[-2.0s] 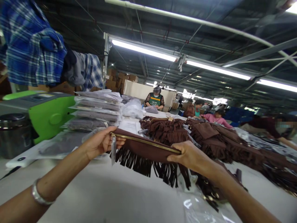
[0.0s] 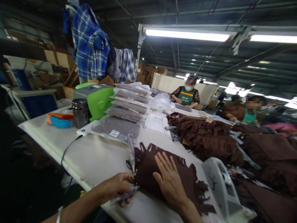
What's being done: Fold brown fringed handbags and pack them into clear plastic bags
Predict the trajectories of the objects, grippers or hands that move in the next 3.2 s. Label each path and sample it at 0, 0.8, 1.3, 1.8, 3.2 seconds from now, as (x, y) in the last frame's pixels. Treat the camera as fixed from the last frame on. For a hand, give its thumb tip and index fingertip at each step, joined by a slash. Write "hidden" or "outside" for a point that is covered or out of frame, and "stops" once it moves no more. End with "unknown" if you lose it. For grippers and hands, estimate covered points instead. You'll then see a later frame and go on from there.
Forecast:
brown fringed handbag: (165, 176) (166, 180) (166, 182) (167, 181) (166, 168)
left hand: (134, 190)/(135, 184) (128, 160)/(137, 158) (114, 171)/(117, 172) outside (138, 176)/(142, 166)
right hand: (156, 174)/(156, 159) (142, 191)/(145, 166) (141, 193)/(142, 170) (140, 194)/(143, 172) (156, 173)/(153, 169)

